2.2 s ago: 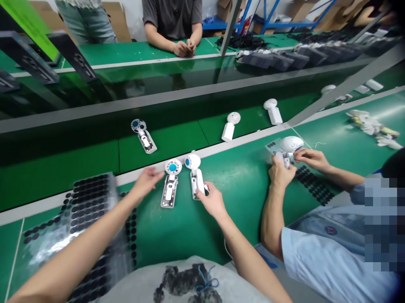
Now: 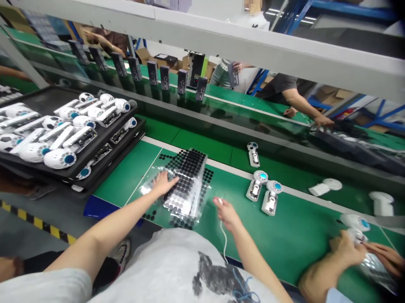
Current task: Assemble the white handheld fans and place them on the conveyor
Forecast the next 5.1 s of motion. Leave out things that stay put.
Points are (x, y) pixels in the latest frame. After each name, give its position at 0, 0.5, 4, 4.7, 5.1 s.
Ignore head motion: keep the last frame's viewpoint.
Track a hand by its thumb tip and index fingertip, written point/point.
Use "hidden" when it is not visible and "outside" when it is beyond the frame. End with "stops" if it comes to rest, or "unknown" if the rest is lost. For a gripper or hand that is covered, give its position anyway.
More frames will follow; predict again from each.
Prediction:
white handheld fan: hidden hidden (175, 118) (194, 193) (169, 192)
white charging cable: (221, 203) (194, 203) (234, 189) (221, 193) (210, 200)
left hand: (179, 179)/(167, 171) (180, 192)/(169, 179) (179, 122)/(176, 120) (193, 178)/(201, 187) (175, 185)/(179, 184)
right hand: (215, 200)/(215, 200) (189, 202)/(189, 201) (235, 185)/(231, 188) (222, 192)/(217, 193) (211, 199)/(207, 201)

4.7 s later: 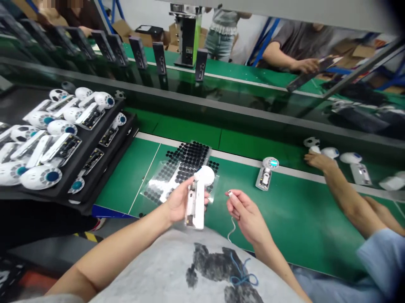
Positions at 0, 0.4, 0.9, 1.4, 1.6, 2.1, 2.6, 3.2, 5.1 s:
white handheld fan: (198, 198) (170, 198) (181, 195) (185, 201) (186, 204) (187, 205) (187, 207) (192, 203) (255, 168)
white handheld fan with soccer-ball head: hidden hidden (131, 113) (131, 113) (131, 113) (131, 113) (131, 113) (131, 113) (182, 114)
white charging cable: (230, 195) (217, 205) (200, 202) (197, 209) (199, 210) (198, 211) (197, 214) (202, 205) hidden
left hand: (196, 180)/(205, 189) (175, 190)/(180, 187) (186, 186)/(191, 183) (192, 195)/(192, 192) (193, 198)/(193, 196) (195, 197)/(195, 196) (195, 200)/(193, 200) (203, 199)/(199, 193) (188, 120)/(186, 119)
right hand: (231, 194)/(225, 195) (218, 204)/(214, 205) (202, 203)/(202, 204) (198, 212)/(198, 215) (198, 214)/(200, 217) (199, 214)/(200, 217) (196, 217)/(198, 220) (197, 205)/(199, 215) unknown

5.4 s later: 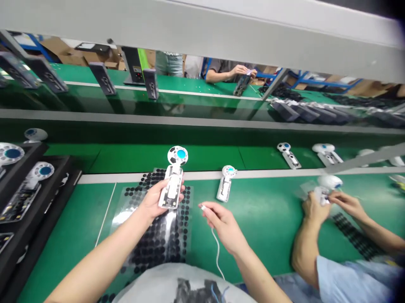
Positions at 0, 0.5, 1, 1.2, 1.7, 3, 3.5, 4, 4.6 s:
white handheld fan with soccer-ball head: (173, 177) (183, 217) (185, 226) (187, 227) (190, 231) (225, 193) (206, 187) stops
white handheld fan: hidden hidden hidden hidden hidden (76, 143) (71, 139) (98, 141) (195, 226)
white charging cable: (203, 208) (197, 223) (195, 231) (196, 231) (199, 234) hidden hidden (198, 212) (205, 227)
left hand: (173, 183)/(181, 175) (179, 201)/(192, 205) (187, 212)/(190, 213) (189, 213)/(192, 214) (187, 208)/(196, 226) (229, 190)/(218, 182) (98, 143)/(84, 144) (115, 143)/(112, 144) (192, 205)/(195, 208)
right hand: (204, 207)/(199, 206) (198, 224)/(200, 226) (197, 231)/(199, 234) (196, 233)/(199, 237) (198, 234)/(201, 237) unknown

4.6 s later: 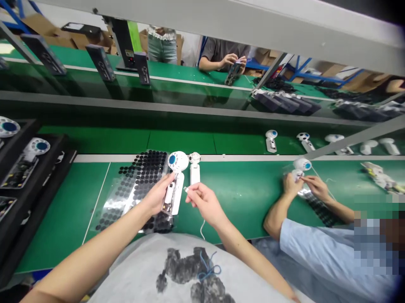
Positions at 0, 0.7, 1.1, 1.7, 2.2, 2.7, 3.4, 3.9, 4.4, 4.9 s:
white handheld fan: (175, 182) (181, 202) (178, 205) (170, 196) (223, 174) (225, 169) stops
white charging cable: (187, 190) (187, 205) (185, 209) (210, 214) (239, 219) (227, 206) (186, 188) (172, 195) (159, 195) (178, 192)
clear sheet of black round stickers: hidden hidden hidden hidden hidden hidden (149, 206) (146, 204) (146, 210) (157, 204)
left hand: (177, 174)/(180, 178) (182, 187)/(183, 190) (183, 192)/(183, 194) (173, 183)/(172, 188) (222, 167)/(222, 171) (200, 177)/(195, 167) (140, 204)/(131, 190) (136, 203)/(127, 187) (140, 195)/(140, 195) (148, 191)/(150, 189)
right hand: (188, 190)/(188, 192) (187, 207)/(188, 211) (184, 210)/(187, 214) (201, 206)/(204, 210) (237, 206)/(233, 215) (228, 201)/(226, 209) (181, 188)/(187, 190) (163, 198)/(170, 200) (151, 198)/(151, 196) (173, 190)/(174, 186)

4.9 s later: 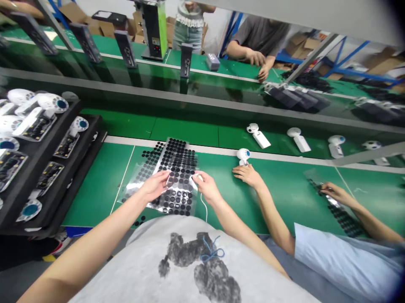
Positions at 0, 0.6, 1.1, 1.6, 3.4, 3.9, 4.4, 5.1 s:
white handheld fan: hidden hidden hidden hidden (98, 104) (137, 115) (170, 124) (198, 165)
white charging cable: (198, 178) (245, 188) (252, 190) (256, 191) hidden (254, 168) (234, 150) (226, 154)
clear sheet of black round stickers: (178, 187) (207, 188) (210, 196) (212, 195) (199, 187) stops
left hand: (171, 174)/(172, 172) (201, 186)/(201, 175) (202, 199)/(205, 177) (199, 201)/(202, 178) unknown
right hand: (194, 175)/(194, 173) (238, 186)/(240, 183) (244, 188)/(245, 189) (249, 187)/(250, 187) unknown

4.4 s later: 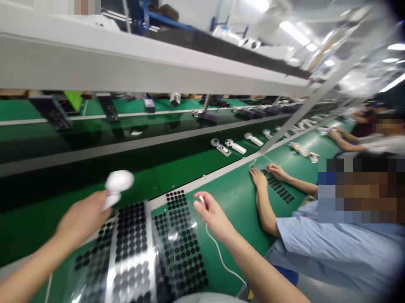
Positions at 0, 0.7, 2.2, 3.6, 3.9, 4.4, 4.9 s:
white handheld fan: (115, 189) (176, 230) (172, 219) (273, 189) stops
white handheld fan: hidden (87, 232) (87, 232) (71, 193) (160, 219) (202, 258) (204, 261)
white charging cable: (201, 199) (196, 206) (183, 231) (183, 217) (181, 225) (184, 240) (185, 240)
left hand: (119, 210)/(124, 204) (188, 222)/(187, 216) (166, 207)/(162, 201) (83, 190)/(81, 191) (156, 207)/(164, 209) (178, 223)/(177, 219) (178, 225)/(179, 222)
right hand: (194, 203)/(194, 199) (193, 209)/(187, 205) (184, 226)/(184, 233) (183, 221)/(181, 221) (182, 222)/(183, 226) (186, 240)/(187, 243) (187, 241)/(188, 245)

